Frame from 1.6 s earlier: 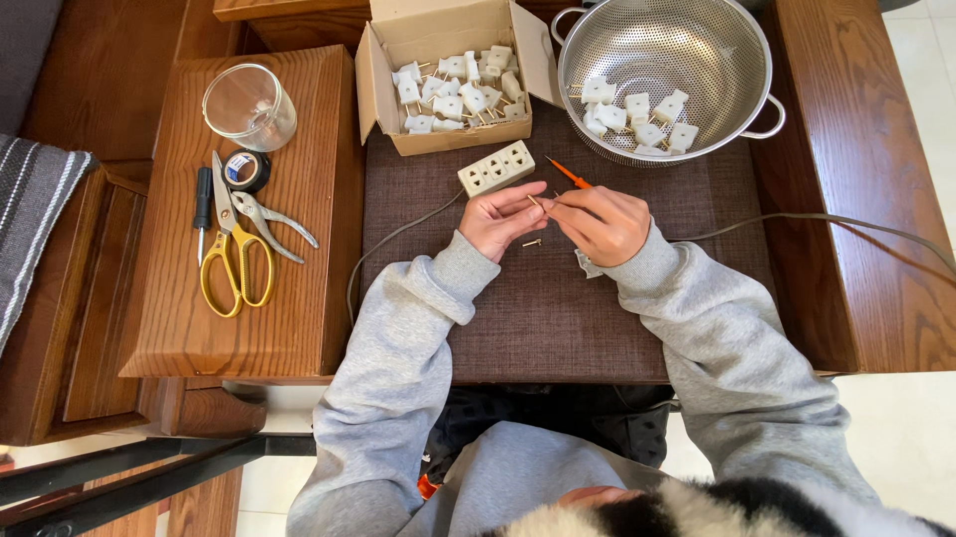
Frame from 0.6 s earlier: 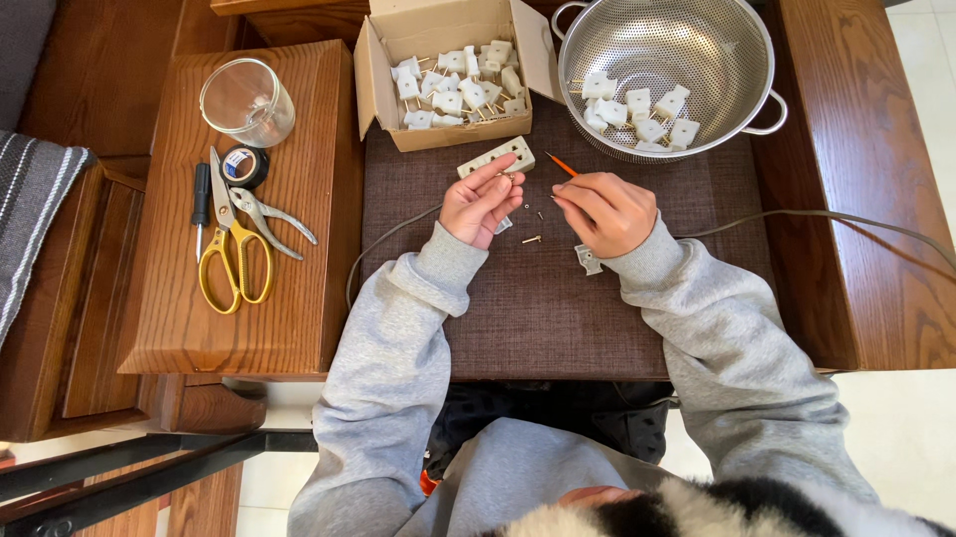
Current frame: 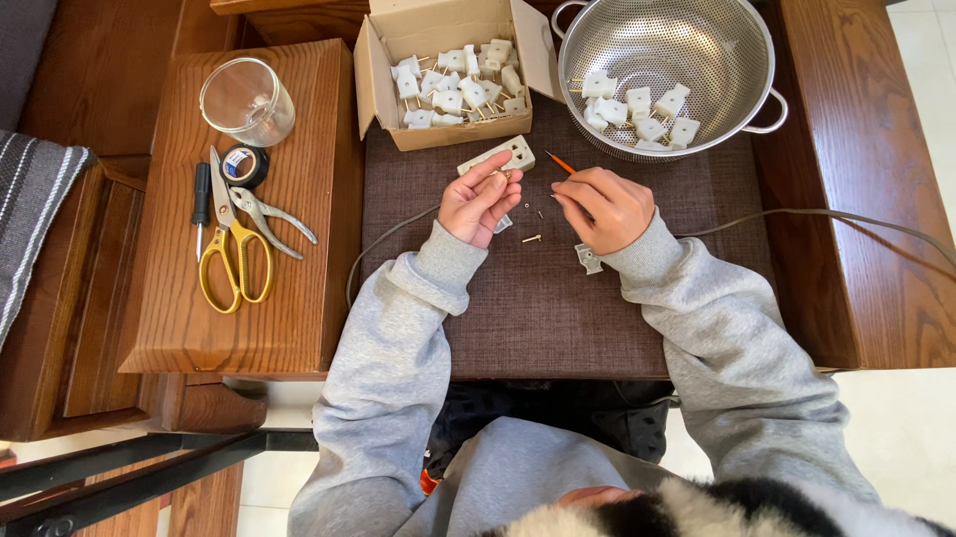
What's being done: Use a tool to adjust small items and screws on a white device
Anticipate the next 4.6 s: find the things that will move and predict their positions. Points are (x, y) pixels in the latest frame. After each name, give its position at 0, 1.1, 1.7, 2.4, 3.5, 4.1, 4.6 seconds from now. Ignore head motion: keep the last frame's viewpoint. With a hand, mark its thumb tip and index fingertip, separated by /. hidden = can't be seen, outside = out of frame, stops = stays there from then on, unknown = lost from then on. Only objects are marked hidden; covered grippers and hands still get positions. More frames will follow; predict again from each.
brass plug pin: (500, 175) (534, 197) (541, 199) stops
left hand: (502, 180)/(506, 155) (538, 206)/(541, 180) (539, 205)/(539, 190) stops
right hand: (559, 190)/(557, 189) (549, 203)/(548, 205) (550, 201)/(548, 201) (551, 199)/(549, 199) (551, 200)/(550, 202) (549, 209)/(551, 207) (550, 199)/(549, 201)

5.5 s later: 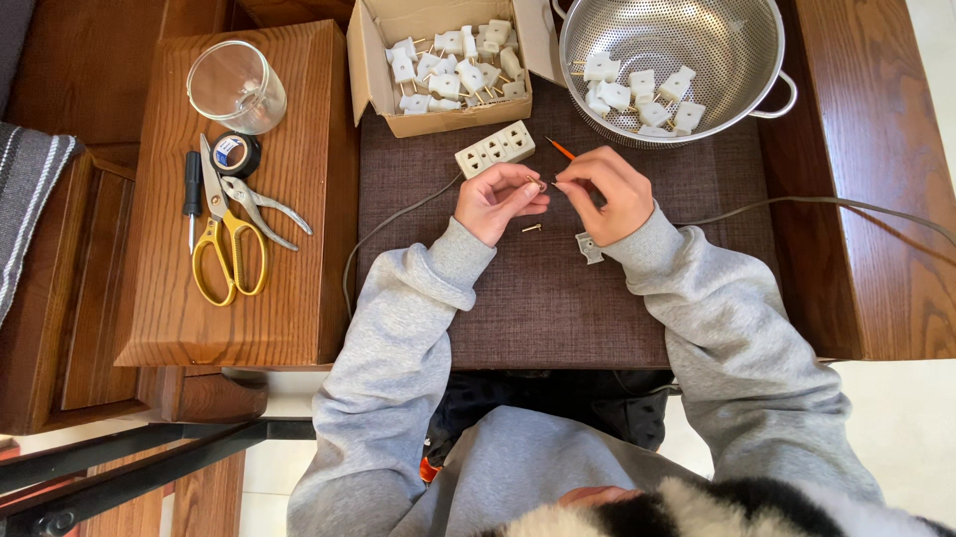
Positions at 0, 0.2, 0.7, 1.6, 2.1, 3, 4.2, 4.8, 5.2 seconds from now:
right hand: (562, 177)/(561, 179) (558, 180)/(557, 183) (551, 188)/(552, 190) (551, 187)/(550, 188) (553, 185)/(552, 187) (550, 191)/(549, 192) (553, 188)/(554, 187) (551, 191)/(553, 193) (548, 195)/(554, 196)

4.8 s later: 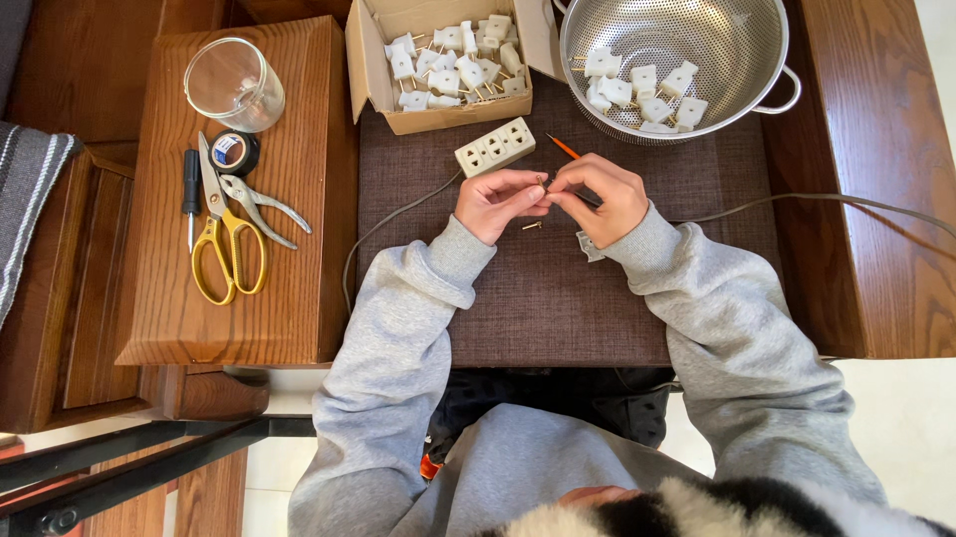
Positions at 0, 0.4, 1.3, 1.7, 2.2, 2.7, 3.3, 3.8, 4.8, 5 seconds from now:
brass plug pin: (542, 186) (545, 190) (544, 190) (542, 188) (543, 190) (544, 188) (545, 188) (543, 186) (500, 159) (498, 155)
left hand: (543, 192)/(544, 176) (543, 197)/(545, 182) (542, 195)/(545, 181) (542, 194)/(543, 180) (542, 196)/(544, 182) (543, 195)/(544, 181) (543, 196)/(544, 181) (542, 195)/(543, 180) (492, 165)/(502, 147) (493, 160)/(500, 138)
right hand: (551, 189)/(553, 190) (548, 193)/(554, 194) (548, 191)/(549, 193) (550, 191)/(548, 193) (548, 193)/(550, 189) (550, 197)/(550, 194) (550, 198)/(551, 192) (544, 201)/(548, 190) (557, 185)/(554, 176) (586, 161)/(577, 154)

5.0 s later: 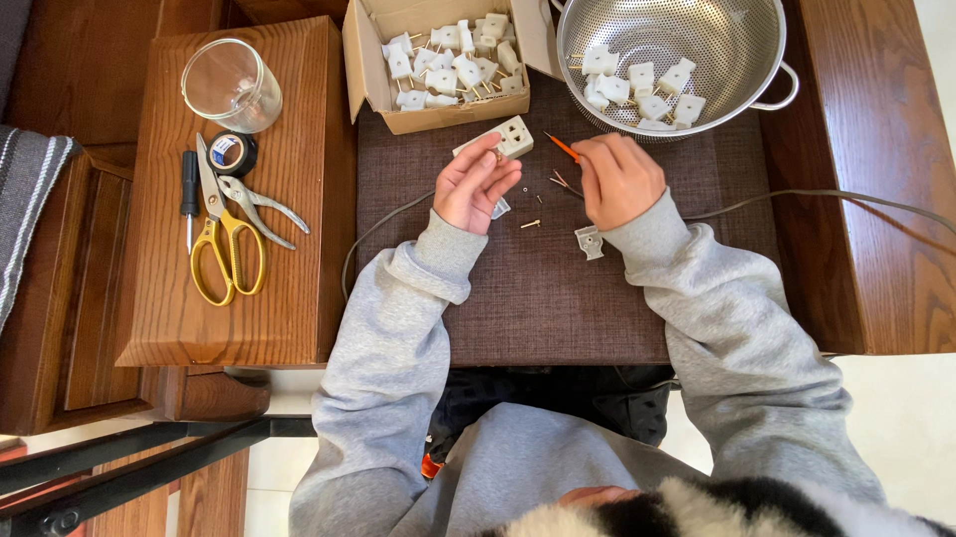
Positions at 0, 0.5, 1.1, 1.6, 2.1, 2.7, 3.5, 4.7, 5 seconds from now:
brass plug pin: (496, 154) (495, 152) (507, 158) (529, 182) (540, 178) (538, 181) (543, 182) stops
left hand: (491, 159)/(497, 136) (496, 158)/(492, 130) (510, 168)/(509, 140) (533, 186)/(539, 172) (547, 201)/(552, 189) (549, 203)/(555, 194) stops
right hand: (584, 158)/(575, 152) (565, 183)/(570, 170) (560, 173)/(560, 164) (573, 157)/(572, 155) (562, 167)/(561, 164) (568, 163)/(564, 168) (569, 162)/(563, 173) (565, 170)/(560, 177) (565, 172)/(562, 179)

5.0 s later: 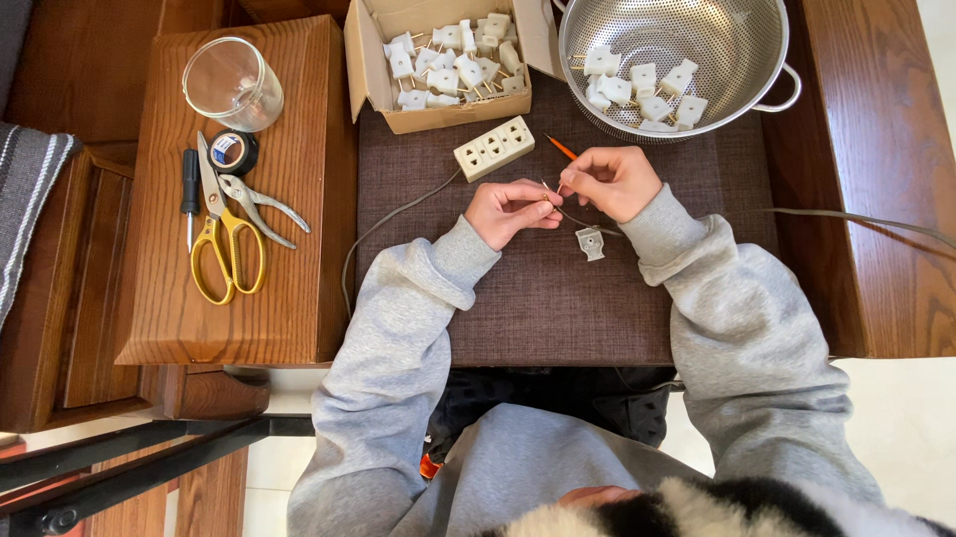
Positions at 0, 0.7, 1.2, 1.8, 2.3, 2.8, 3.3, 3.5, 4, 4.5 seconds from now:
brass plug pin: (547, 188) (544, 184) (544, 184) (543, 185) (545, 186) (551, 192) (556, 199) (554, 195) (551, 191) (531, 169)
left hand: (552, 206)/(559, 198) (550, 202)/(556, 195) (550, 203)/(556, 194) (550, 204)/(557, 195) (550, 206)/(557, 198) (560, 219)/(567, 213) (558, 216)/(565, 208) (558, 216)/(565, 208) (554, 211)/(561, 204) (538, 187)/(545, 179)
right hand: (566, 173)/(563, 179) (565, 169)/(570, 171) (568, 167)/(567, 175) (582, 152)/(572, 163) (568, 169)/(563, 176) (555, 194)/(554, 193) (559, 184)/(562, 187) (565, 174)/(566, 174) (569, 176)/(569, 180) (556, 187)/(557, 178)

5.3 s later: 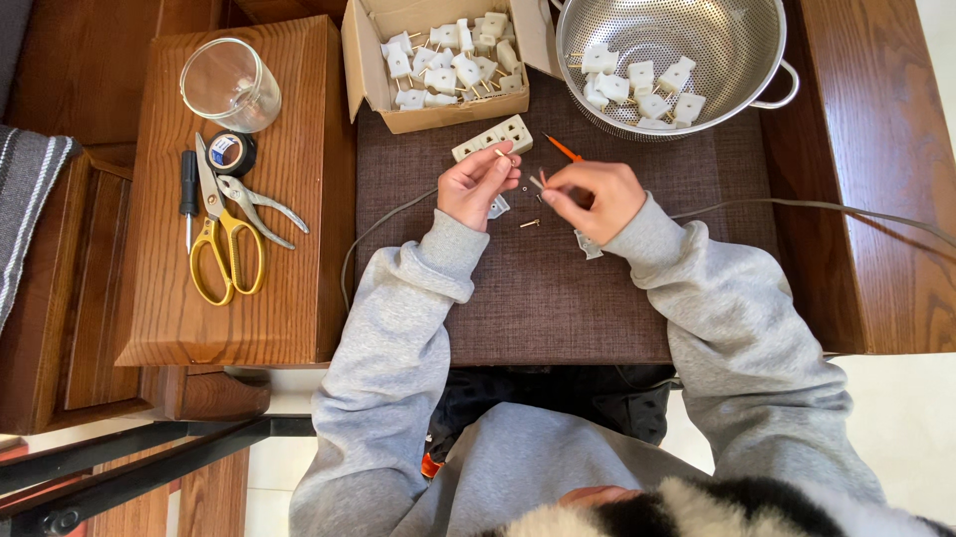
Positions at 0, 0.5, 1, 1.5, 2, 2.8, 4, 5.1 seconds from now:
brass plug pin: (500, 154) (522, 170) (522, 169) (524, 172) (525, 174) (523, 172) (517, 168) (500, 158)
left hand: (507, 161)/(507, 144) (524, 174)/(525, 157) (526, 175)/(525, 158) (531, 178)/(528, 158) (536, 184)/(532, 164) (532, 180)/(533, 166) (526, 178)/(533, 168) (508, 166)/(512, 154)
right hand: (546, 190)/(542, 193) (549, 197)/(542, 206) (550, 197)/(544, 204) (551, 196)/(545, 202) (551, 191)/(541, 196) (544, 196)/(553, 190) (594, 184)/(601, 163) (594, 155)/(595, 147)

